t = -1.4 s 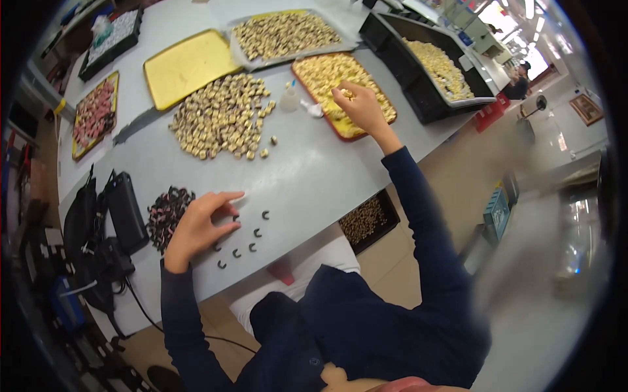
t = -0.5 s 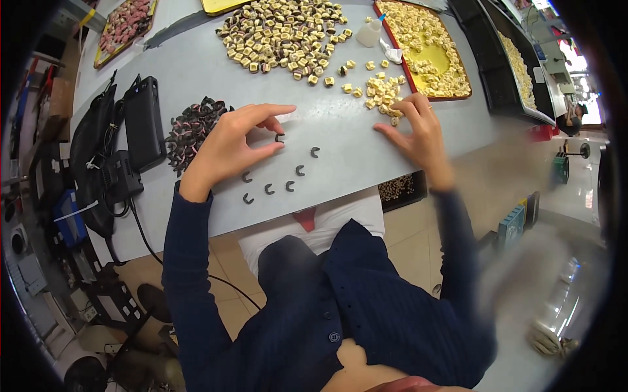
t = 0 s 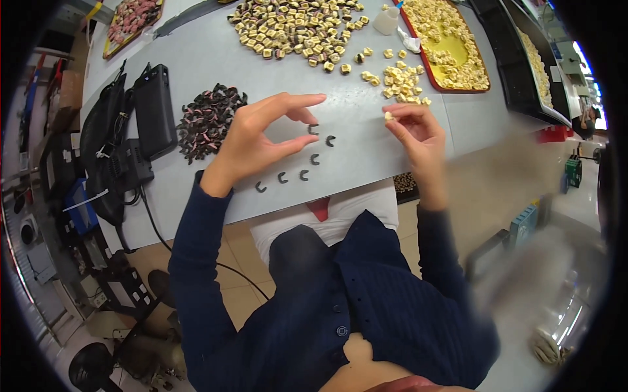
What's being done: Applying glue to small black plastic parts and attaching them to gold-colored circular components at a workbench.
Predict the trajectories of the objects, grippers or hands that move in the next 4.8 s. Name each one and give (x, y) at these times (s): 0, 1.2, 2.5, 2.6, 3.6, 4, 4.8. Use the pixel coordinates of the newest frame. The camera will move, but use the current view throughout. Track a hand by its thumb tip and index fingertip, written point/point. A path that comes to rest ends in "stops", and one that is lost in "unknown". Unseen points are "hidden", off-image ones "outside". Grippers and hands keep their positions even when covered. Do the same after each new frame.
black C-shaped plastic part: (312, 128) (327, 131) (315, 84) stops
black C-shaped plastic part: (331, 141) hidden (320, 121) (321, 121) (347, 114) (319, 93) (319, 93)
black C-shaped plastic part: (315, 159) (315, 159) (315, 159) (315, 159) (315, 159) (313, 154) (324, 141)
small gold component: (389, 116) (330, 132) (316, 82) stops
small gold component: hidden hidden (360, 106) (356, 112) (352, 113) (320, 94) (320, 94)
left hand: (308, 138)/(326, 98) (320, 142)/(325, 105) (314, 135)/(291, 60) (315, 135)/(292, 61) (323, 146)/(324, 94) (312, 163)/(322, 137) (320, 150)/(329, 111)
right hand: (390, 125)/(393, 110) (338, 128)/(325, 119) (364, 108)/(356, 85) (361, 113)/(351, 90) (353, 117)/(337, 103) (379, 92)/(382, 78) (368, 131)/(366, 115)

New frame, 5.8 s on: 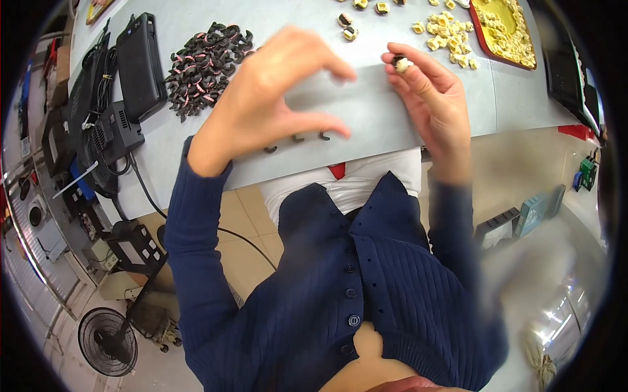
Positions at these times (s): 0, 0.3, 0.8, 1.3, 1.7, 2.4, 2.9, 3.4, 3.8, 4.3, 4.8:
black C-shaped plastic part: (396, 61) (393, 46) (374, 43) stops
black C-shaped plastic part: (324, 135) (324, 135) (325, 121) (324, 109) (333, 98) (343, 98) (392, 49) (400, 20) stops
black C-shaped plastic part: hidden hidden hidden hidden hidden hidden (266, 118) (264, 119) (309, 131) (340, 137) (352, 142)
small gold component: (402, 65) (393, 50) (372, 43) stops
small gold component: hidden hidden hidden (457, 40) (392, 86) (356, 99) (394, 52) (401, 20) stops
small gold component: hidden hidden hidden hidden hidden hidden hidden hidden (420, 58) (362, 124) (360, 139)
left hand: (341, 115)/(349, 61) (323, 148)/(338, 118) (323, 132)/(335, 104) (320, 115)/(344, 82) (327, 107)/(354, 69) (343, 111)/(357, 63) (277, 126)/(274, 92) (269, 125)/(267, 106) (312, 132)/(298, 110) (342, 144)/(321, 115) (344, 141)/(331, 112)
right hand: (406, 71)/(388, 50) (396, 59)/(392, 34) (450, 48)/(456, 38) (455, 43)/(461, 34) (398, 91)/(391, 67) (362, 99)/(351, 66) (399, 57)/(389, 39) (442, 32)/(452, 26) (434, 67)/(423, 44) (368, 131)/(361, 107) (365, 142)/(356, 123)

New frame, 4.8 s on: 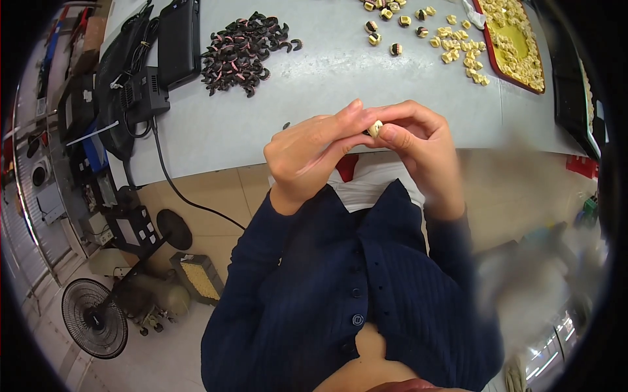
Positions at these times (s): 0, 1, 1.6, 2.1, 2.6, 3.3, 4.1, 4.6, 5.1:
black C-shaped plastic part: (368, 130) (411, 38) stops
black C-shaped plastic part: (286, 125) (291, 127) (340, 133) (360, 144) (402, 105) (439, 61) (404, 56) stops
black C-shaped plastic part: (316, 121) (316, 121) (316, 121) (316, 121) (316, 121) (321, 124) (340, 124) (378, 133) (382, 144)
small gold component: (376, 128) (411, 38) stops
small gold component: hidden hidden (411, 96) (368, 142) (404, 107) (441, 63) (405, 57) stops
small gold component: hidden hidden hidden hidden hidden hidden (456, 48) (404, 121) (389, 137)
left hand: (361, 130)/(354, 97) (290, 134)/(286, 118) (342, 141)/(332, 124) (362, 152)/(351, 133) (320, 133)/(311, 113) (322, 128)/(320, 112) (340, 130)/(337, 114) (381, 142)/(373, 122) (383, 149)/(378, 130)
right hand: (379, 132)/(373, 115) (426, 70)/(431, 48) (421, 100)/(415, 84) (375, 144)/(371, 129) (397, 116)/(393, 97) (436, 68)/(450, 45) (454, 53)/(457, 44) (408, 125)/(402, 103) (396, 139)/(385, 124)

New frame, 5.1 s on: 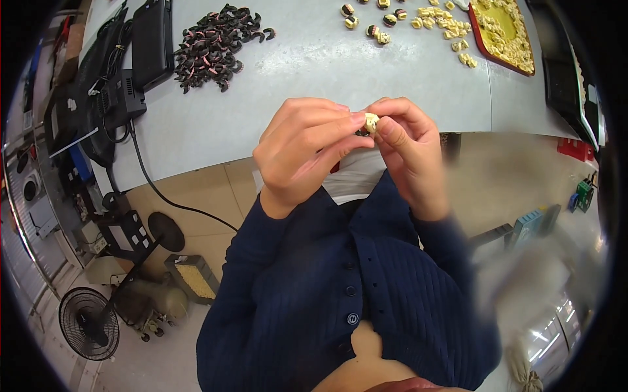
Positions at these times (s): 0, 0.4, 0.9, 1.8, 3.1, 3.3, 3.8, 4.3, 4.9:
handful of gold components: (444, 24) (444, 24) (444, 24) (444, 24) (444, 24) (444, 24) (462, 9) (459, 18) (458, 31)
small gold component: (371, 122) (369, 124) (389, 116) (377, 135) hidden hidden hidden hidden hidden
left hand: (365, 135)/(357, 114) (364, 131)/(356, 116) (379, 146)/(381, 126) (263, 116)/(255, 67) (394, 3)/outside outside (418, 378)/(420, 362) outside/(381, 386) (354, 386)/(383, 379)
right hand: (379, 124)/(366, 109) (375, 122)/(361, 108) (386, 125)/(372, 105) (379, 143)/(365, 129) (451, 58)/(450, 46) (444, 48)/(445, 34) (413, 14)/(411, 4) (443, 32)/(441, 22) (459, 60)/(465, 48)

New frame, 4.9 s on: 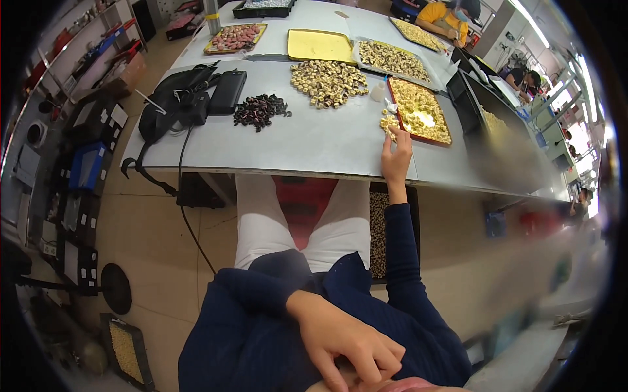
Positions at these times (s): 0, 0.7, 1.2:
left hand: outside (362, 223)/(356, 221) (343, 203)/(340, 204)
right hand: (390, 138)/(392, 129) (223, 266)/(233, 260) (240, 271)/(248, 267)

